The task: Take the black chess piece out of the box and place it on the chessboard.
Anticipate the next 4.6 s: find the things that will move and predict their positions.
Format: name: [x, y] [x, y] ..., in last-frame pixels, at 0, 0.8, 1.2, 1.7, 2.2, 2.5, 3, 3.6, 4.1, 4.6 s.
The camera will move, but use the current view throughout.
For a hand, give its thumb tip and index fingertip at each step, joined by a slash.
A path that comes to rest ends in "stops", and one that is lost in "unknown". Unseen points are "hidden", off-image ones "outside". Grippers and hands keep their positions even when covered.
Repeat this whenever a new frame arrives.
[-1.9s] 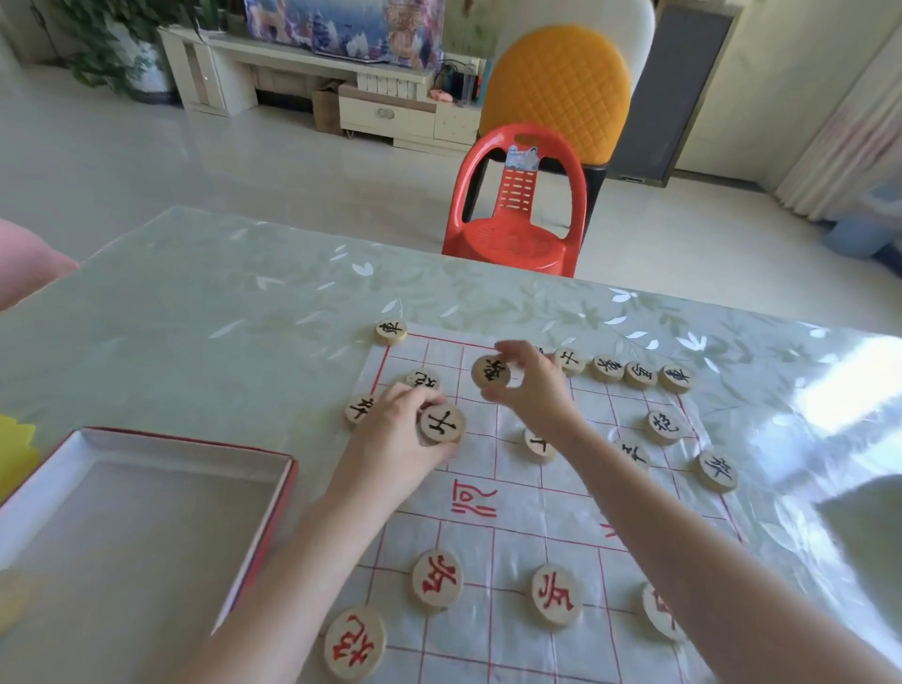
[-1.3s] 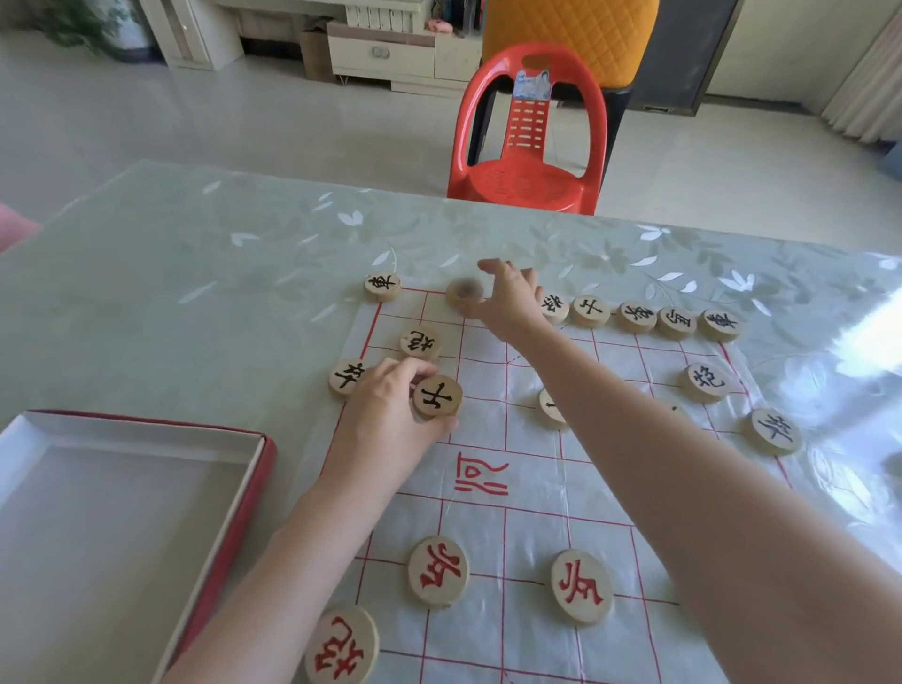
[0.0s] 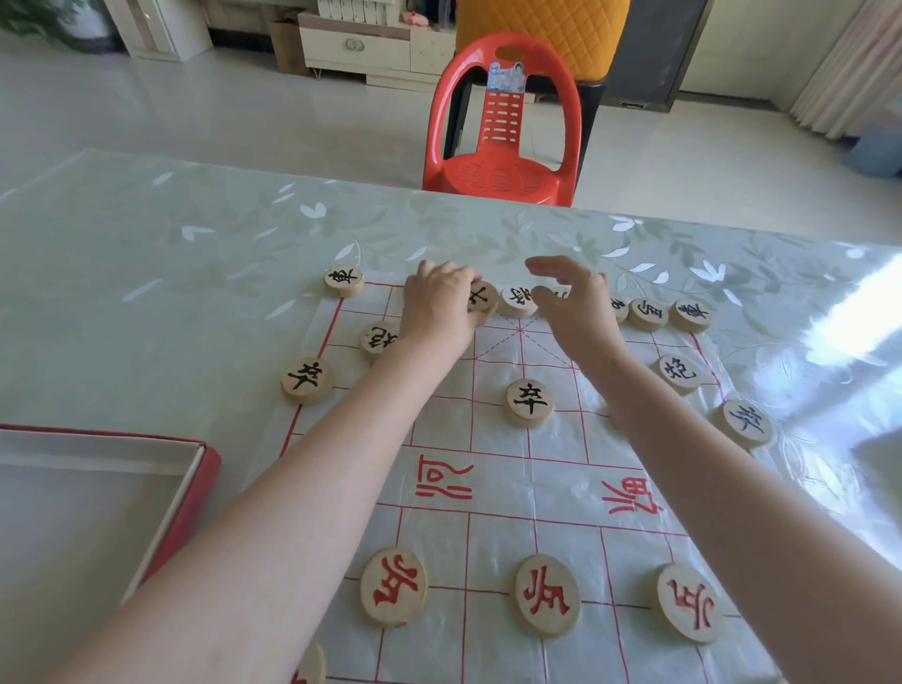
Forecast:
black horse chess piece: hidden hidden hidden outside outside outside outside [21, 459] [374, 380] [417, 389]
black soldier chess piece: hidden hidden hidden hidden hidden hidden outside [157, 486] [460, 389] [495, 356]
left hand: [480, 302]/[480, 268] [373, 321]/[382, 297] outside outside outside outside outside [3, 517]/outside [392, 409]/[379, 343] [433, 399]/[406, 339]
right hand: [540, 289]/[528, 258] [529, 347]/[507, 317] [266, 519]/[229, 480] outside [17, 663]/outside outside outside [131, 510]/[185, 423] [446, 405]/[464, 350] [480, 365]/[497, 318]

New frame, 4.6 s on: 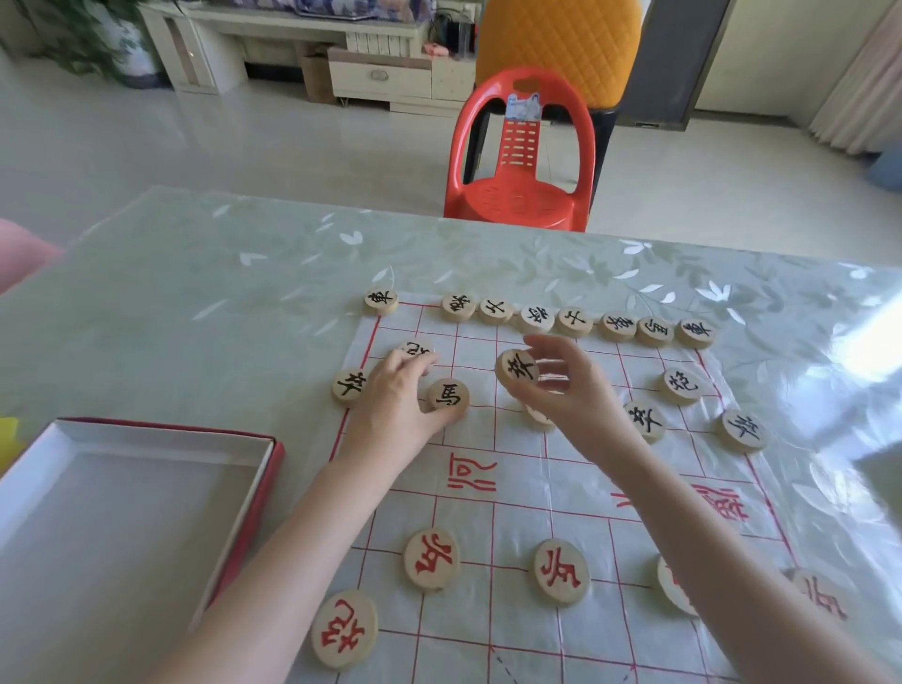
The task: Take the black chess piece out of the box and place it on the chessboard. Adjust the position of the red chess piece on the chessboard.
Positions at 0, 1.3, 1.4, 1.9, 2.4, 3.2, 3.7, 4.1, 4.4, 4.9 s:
black horse chess piece: [448, 396] [452, 396] [455, 398] [411, 298] [421, 290] [420, 306] stops
black soldier chess piece: [517, 368] [420, 305] [426, 299] [451, 390] [449, 397] stops
left hand: [464, 405]/[440, 352] [461, 404]/[452, 364] [466, 408]/[455, 362] [425, 319]/[414, 278] [431, 299]/[421, 265] [370, 352]/[374, 330] outside outside outside outside
right hand: [505, 375]/[519, 336] [410, 303]/[427, 275] [415, 297]/[435, 268] [443, 394]/[454, 346] [465, 407]/[467, 357] [484, 475]/[476, 421] outside outside outside outside

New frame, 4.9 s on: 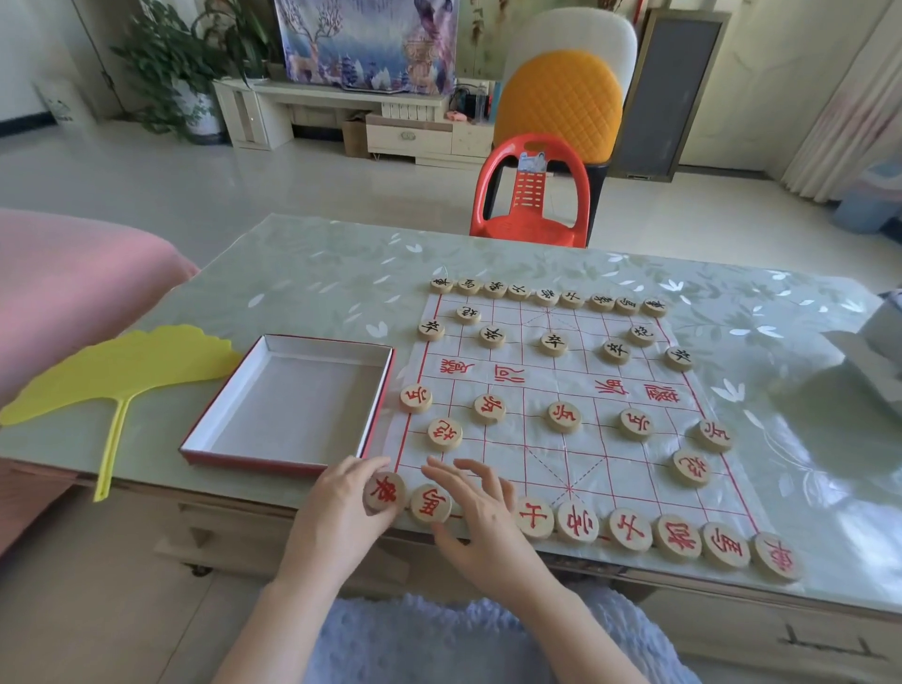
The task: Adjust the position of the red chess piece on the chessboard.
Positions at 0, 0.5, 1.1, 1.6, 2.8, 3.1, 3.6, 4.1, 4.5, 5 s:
left hand: [400, 497]/[393, 451] [408, 490]/[391, 462] [399, 503]/[397, 458] [391, 507]/[400, 460] [402, 506]/[392, 463] [402, 508]/[392, 467] [402, 509]/[392, 466] [477, 519]/[473, 469] [490, 515]/[509, 462] [511, 519]/[500, 455]
right hand: [436, 514]/[419, 461] [441, 518]/[418, 459] [424, 522]/[426, 456] [423, 517]/[430, 452] [416, 518]/[435, 469] [414, 519]/[437, 473] [419, 517]/[439, 469] [556, 511]/[562, 467] [546, 529]/[521, 471] [523, 522]/[524, 465]

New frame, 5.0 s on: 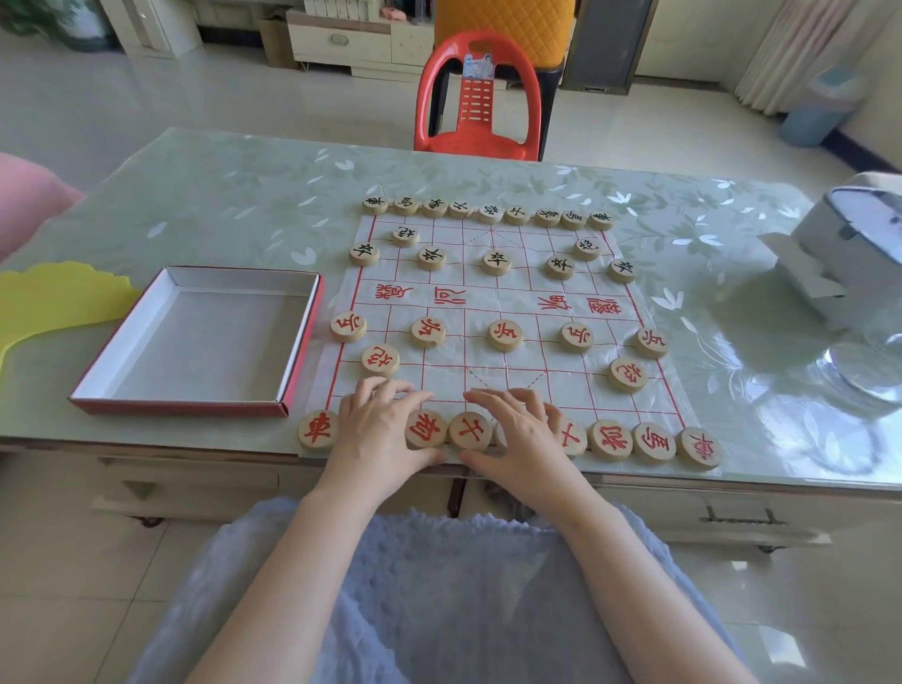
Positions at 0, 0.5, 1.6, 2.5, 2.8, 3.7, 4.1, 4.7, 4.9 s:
left hand: [449, 438]/[437, 377] [448, 445]/[438, 379] [443, 438]/[431, 390] [437, 439]/[428, 385] [438, 438]/[429, 391] [470, 436]/[460, 382] [538, 441]/[529, 386] [554, 447]/[513, 402] [500, 437]/[543, 392]
right hand: [461, 440]/[461, 385] [462, 447]/[472, 378] [454, 447]/[465, 394] [452, 445]/[460, 395] [453, 443]/[461, 398] [569, 419]/[572, 384] [548, 450]/[584, 415] [541, 455]/[573, 410] [555, 453]/[558, 410]

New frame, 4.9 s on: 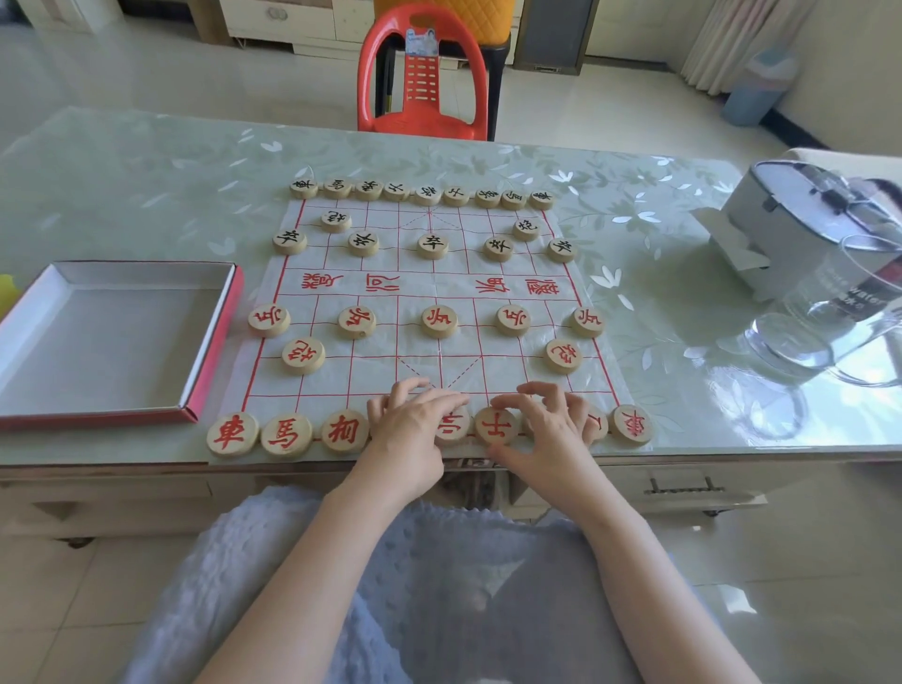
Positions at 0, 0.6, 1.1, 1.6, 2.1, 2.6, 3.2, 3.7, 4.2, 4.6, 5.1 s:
left hand: [430, 428]/[473, 379] [439, 426]/[463, 385] [468, 432]/[460, 392] [463, 435]/[458, 390] [461, 434]/[457, 388] [463, 433]/[457, 388] [497, 425]/[486, 367] [568, 416]/[557, 370] [581, 426]/[545, 385] [569, 428]/[548, 369] [567, 434]/[546, 376]
right hand: [487, 440]/[490, 396] [479, 445]/[493, 398] [476, 444]/[496, 400] [468, 443]/[499, 402] [472, 442]/[500, 400] [472, 443]/[500, 400] [568, 412]/[583, 380] [595, 416]/[607, 385] [566, 438]/[598, 402] [570, 438]/[595, 380] [571, 442]/[588, 383]

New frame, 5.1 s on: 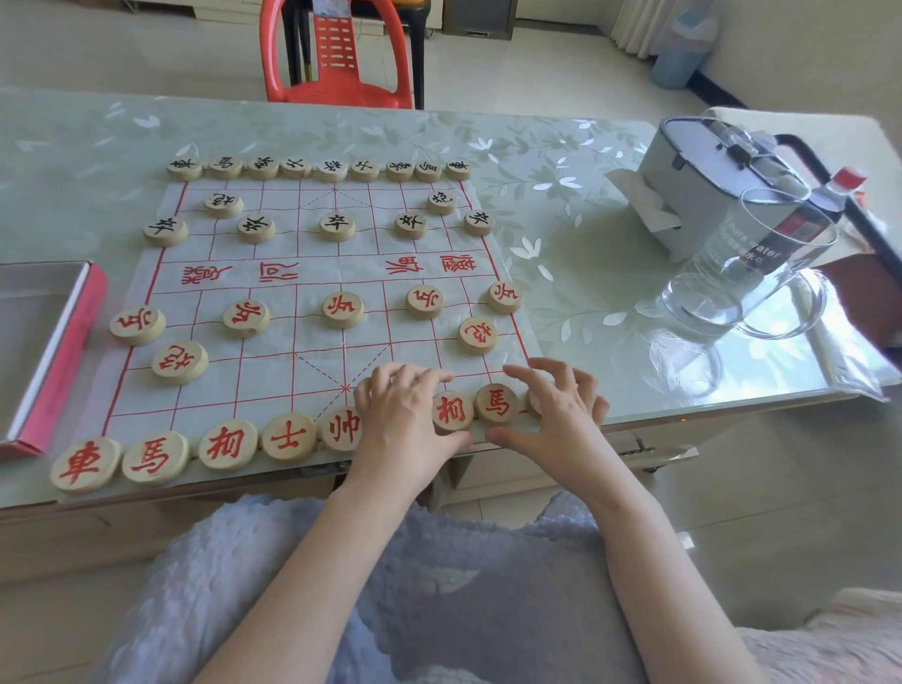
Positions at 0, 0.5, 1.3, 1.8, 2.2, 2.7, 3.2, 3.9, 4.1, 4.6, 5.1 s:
left hand: [477, 420]/[454, 359] [476, 419]/[456, 376] [500, 410]/[478, 353] [506, 408]/[504, 363] [511, 413]/[505, 369] [510, 411]/[502, 363] [513, 411]/[505, 368] [513, 412]/[504, 367] [515, 403]/[501, 356] [416, 325]/[423, 304] [395, 308]/[403, 289]
right hand: [484, 426]/[500, 362] [492, 424]/[493, 380] [553, 399]/[564, 364] [550, 419]/[535, 373] [539, 425]/[542, 362] [541, 430]/[545, 369] [529, 427]/[558, 370] [541, 427]/[546, 370] [537, 414]/[554, 356] [444, 319]/[507, 315] [472, 331]/[491, 292]

